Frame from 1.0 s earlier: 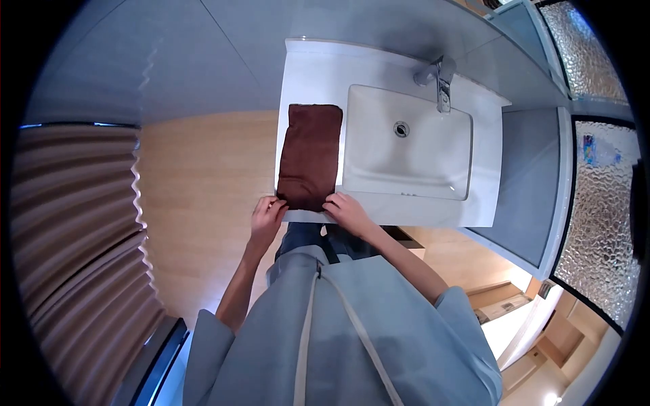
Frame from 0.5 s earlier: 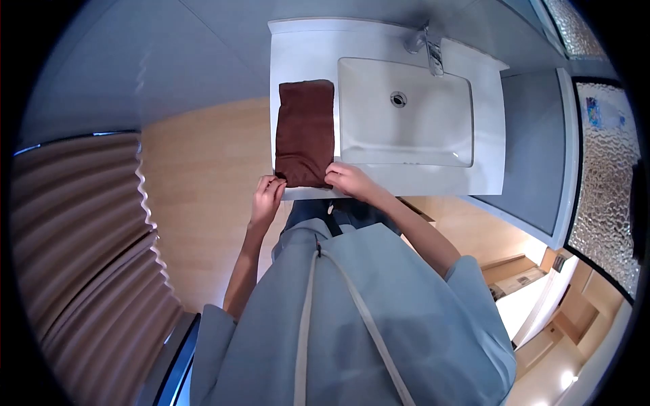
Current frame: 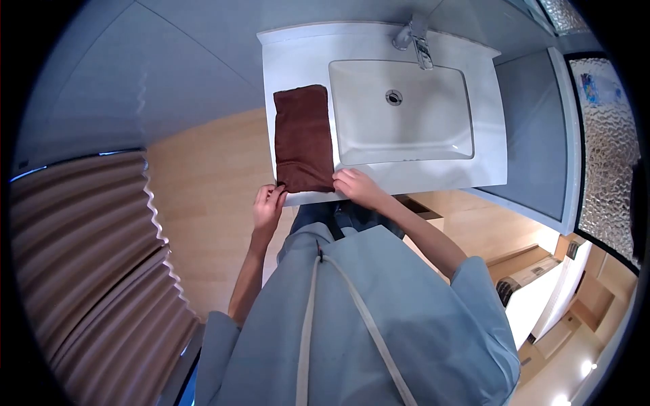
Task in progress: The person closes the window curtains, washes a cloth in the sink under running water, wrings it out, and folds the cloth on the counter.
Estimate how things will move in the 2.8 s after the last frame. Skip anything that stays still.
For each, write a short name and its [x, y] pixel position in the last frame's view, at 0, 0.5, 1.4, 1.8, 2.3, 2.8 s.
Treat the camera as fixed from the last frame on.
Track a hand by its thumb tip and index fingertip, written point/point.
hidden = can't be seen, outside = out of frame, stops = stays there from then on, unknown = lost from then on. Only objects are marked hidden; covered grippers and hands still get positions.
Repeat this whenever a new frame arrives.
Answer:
left hand: [285, 195]/[282, 187] [280, 192]/[278, 190] [285, 194]/[283, 185] [281, 194]/[282, 186] [280, 210]/[282, 204] [273, 175]/[276, 175]
right hand: [341, 190]/[339, 186] [342, 192]/[340, 188] [334, 203]/[330, 187] [335, 203]/[331, 188] [336, 206]/[332, 199] [337, 166]/[337, 161]

